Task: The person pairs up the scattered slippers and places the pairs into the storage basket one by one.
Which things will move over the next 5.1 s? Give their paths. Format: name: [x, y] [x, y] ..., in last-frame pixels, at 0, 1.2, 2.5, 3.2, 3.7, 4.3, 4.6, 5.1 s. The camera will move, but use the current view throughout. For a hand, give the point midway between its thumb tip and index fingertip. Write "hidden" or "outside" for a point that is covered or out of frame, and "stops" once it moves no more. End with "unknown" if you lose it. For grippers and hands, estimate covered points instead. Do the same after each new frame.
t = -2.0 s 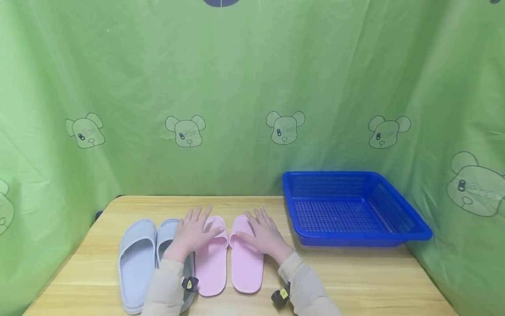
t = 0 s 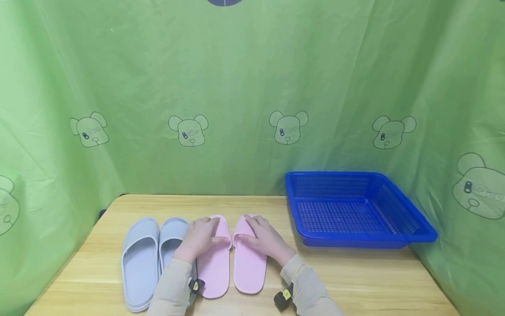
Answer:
pink slipper: [215, 256] [214, 248] [208, 236] [203, 230] [202, 227] [202, 227] [203, 227] [207, 227]
pink slipper: [250, 254] [250, 247] [251, 230] [252, 223] [255, 219] stops
left hand: [237, 228] [233, 219] [222, 210] [213, 204] [208, 202] [207, 202] [209, 205] [212, 206]
right hand: [254, 223] [257, 217] [264, 204] [271, 198] [275, 195] [280, 195] stops

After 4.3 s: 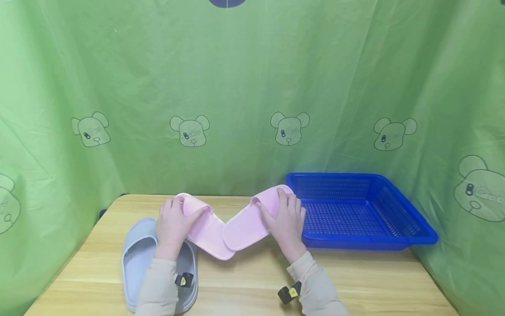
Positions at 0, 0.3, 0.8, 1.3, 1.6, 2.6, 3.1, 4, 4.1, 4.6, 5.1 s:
pink slipper: [257, 219] [257, 219] [257, 221] [259, 222] [257, 221] [249, 222] [249, 220] [242, 218] [240, 218] [233, 218] [227, 218]
left hand: [208, 203] [210, 205] [213, 207] [214, 209] [213, 209] [212, 208] [217, 210] [210, 208] [208, 208] [204, 207] [202, 208]
right hand: [281, 196] [281, 196] [282, 197] [283, 197] [282, 197] [272, 198] [273, 197] [264, 196] [263, 196] [256, 201] [250, 209]

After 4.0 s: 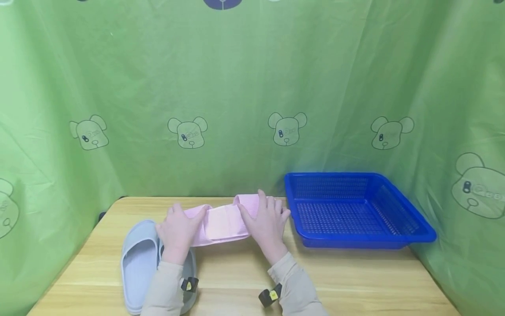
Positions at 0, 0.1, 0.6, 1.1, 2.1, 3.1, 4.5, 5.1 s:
pink slipper: [241, 219] [239, 219] [232, 219] [226, 219] [219, 221] [217, 221] stops
right hand: [262, 196] [261, 197] [254, 202] [249, 209] [247, 220] [243, 221] stops

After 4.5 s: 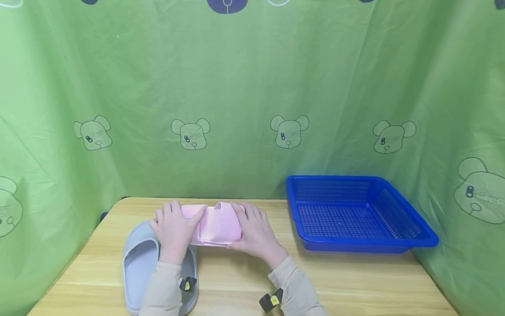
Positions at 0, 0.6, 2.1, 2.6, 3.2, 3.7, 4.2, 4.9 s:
pink slipper: [196, 226] [197, 226] [201, 227] [201, 227] [204, 225] [208, 221] [218, 216] [231, 208]
pink slipper: [216, 224] [216, 224] [216, 226] [217, 225] [220, 222] [224, 219] [234, 215] [247, 209]
left hand: [206, 208] [208, 209] [212, 210] [212, 210] [213, 209] [215, 205] [215, 205] [220, 206]
right hand: [241, 223] [241, 223] [237, 225] [239, 224] [243, 220] [249, 217] [258, 213] unknown

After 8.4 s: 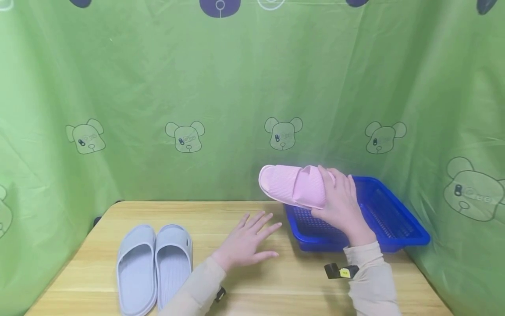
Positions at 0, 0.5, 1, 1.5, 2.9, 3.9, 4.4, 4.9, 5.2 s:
pink slipper: [287, 185] [296, 183] [303, 183] [311, 184] [318, 193] [314, 200] [312, 203] stops
pink slipper: [304, 187] [312, 186] [320, 185] [329, 186] [334, 191] [329, 196] [325, 197] stops
left hand: [291, 236] [301, 239] [310, 242] [317, 242] stops
right hand: [329, 188] [336, 185] [343, 184] [351, 186] [352, 188] [345, 193] [340, 195] [338, 195] [335, 195]

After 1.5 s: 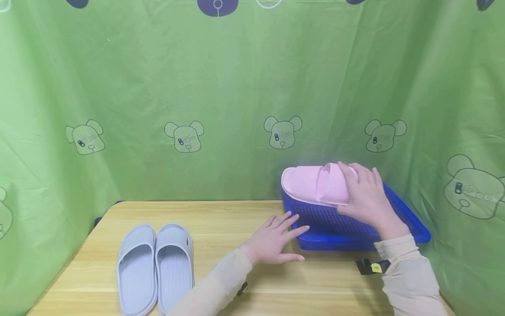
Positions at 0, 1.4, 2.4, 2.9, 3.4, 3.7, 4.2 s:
pink slipper: [311, 183] [317, 192] [314, 199] stops
pink slipper: [328, 185] [334, 190] [329, 194] [325, 196] stops
right hand: [351, 185] [352, 186] [345, 191] [340, 193] [338, 194] [335, 194] [332, 193]

